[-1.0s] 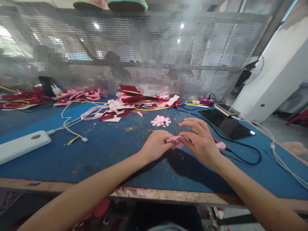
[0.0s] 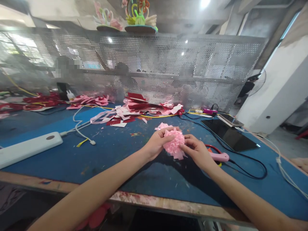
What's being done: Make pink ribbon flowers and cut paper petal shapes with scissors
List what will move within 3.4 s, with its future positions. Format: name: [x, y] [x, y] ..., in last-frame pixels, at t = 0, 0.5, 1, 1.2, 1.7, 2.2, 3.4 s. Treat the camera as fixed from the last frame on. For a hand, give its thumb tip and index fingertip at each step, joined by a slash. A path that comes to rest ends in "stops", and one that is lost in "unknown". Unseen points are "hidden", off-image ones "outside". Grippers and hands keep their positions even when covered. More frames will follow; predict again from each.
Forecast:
pink ribbon flower: [174, 142] [174, 143] [175, 143] [175, 142] [177, 140] [167, 133] [155, 125]
pink hot glue gun: [215, 157] [215, 157] [215, 157] [215, 157] [215, 157] [215, 157] [199, 154]
left hand: [177, 137]/[178, 130] [176, 138]/[177, 130] [176, 137]/[176, 128] [172, 130]/[177, 127] [165, 128]/[186, 136] [154, 121]/[177, 128] [144, 116]/[161, 119]
right hand: [179, 145]/[178, 148] [179, 145]/[179, 149] [180, 145]/[179, 149] [181, 144]/[180, 148] [182, 143]/[184, 147] [185, 139]/[189, 144] [193, 137]/[195, 140]

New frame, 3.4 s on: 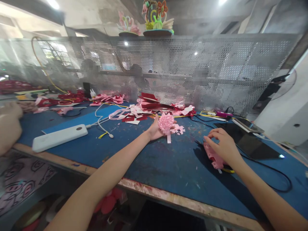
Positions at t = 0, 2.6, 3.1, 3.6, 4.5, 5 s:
pink ribbon flower: [167, 124] [171, 138] stops
pink hot glue gun: [213, 154] hidden hidden [226, 135] [195, 145] [195, 145]
red and yellow scissors: [226, 168] [226, 168] [226, 168] [226, 168] [216, 139] [207, 123]
left hand: [157, 114]/[173, 118] [171, 125]/[171, 126] [173, 125]/[173, 126] [177, 124]/[175, 125] stops

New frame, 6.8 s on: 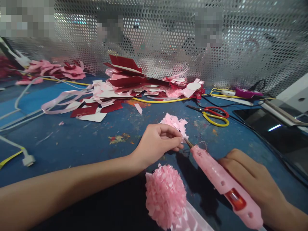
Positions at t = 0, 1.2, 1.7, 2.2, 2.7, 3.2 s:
pink hot glue gun: [225, 184] [232, 148] stops
small pink ribbon piece: [183, 139] [186, 145] [187, 149] [188, 149] [187, 153] hidden
left hand: [184, 140]/[182, 140] [192, 148]/[184, 144] [193, 153]/[185, 148] [185, 152]/[188, 146] [180, 151]/[185, 150] [179, 155]/[183, 158]
right hand: [225, 171]/[213, 168] [199, 148]/[197, 146] [194, 150]/[189, 148] [195, 150]/[191, 152] [193, 152]/[190, 157] [187, 158]/[192, 168]

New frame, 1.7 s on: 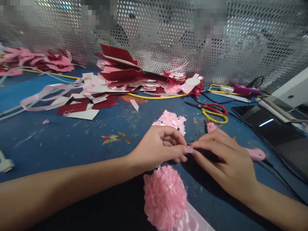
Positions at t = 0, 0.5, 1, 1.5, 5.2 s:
pink ribbon flower: [165, 196] [165, 196] [165, 196] [165, 196] [167, 220]
left hand: [195, 153]/[186, 148] [186, 152]/[189, 146] [181, 151]/[186, 150] [180, 155]/[184, 159] [144, 203]/[147, 192]
right hand: [195, 149]/[190, 148] [197, 150]/[193, 152] [195, 153]/[192, 157] [188, 159]/[193, 169] [224, 197]/[222, 176]

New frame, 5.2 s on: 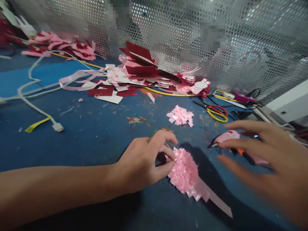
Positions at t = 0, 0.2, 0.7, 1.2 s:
left hand: [167, 160]/[175, 146] [170, 164]/[178, 152] [170, 168]/[178, 152] [170, 172]/[177, 155]
right hand: [225, 153]/[224, 143] [189, 165]/[185, 166] [185, 167]/[187, 174] [190, 161]/[189, 166]

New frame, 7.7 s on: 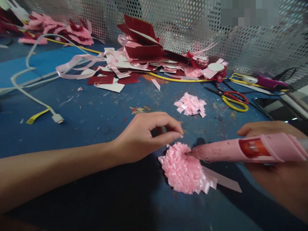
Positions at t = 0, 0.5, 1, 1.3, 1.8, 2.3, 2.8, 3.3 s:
pink hot glue gun: hidden [262, 180] [262, 141] [262, 126] [263, 126] stops
left hand: [179, 133]/[180, 138] [181, 160]/[183, 166] [186, 146]/[190, 148] [188, 149]/[192, 155] [191, 150]/[194, 155] [176, 182]/[190, 160] [183, 186]/[188, 156] [185, 188]/[188, 156]

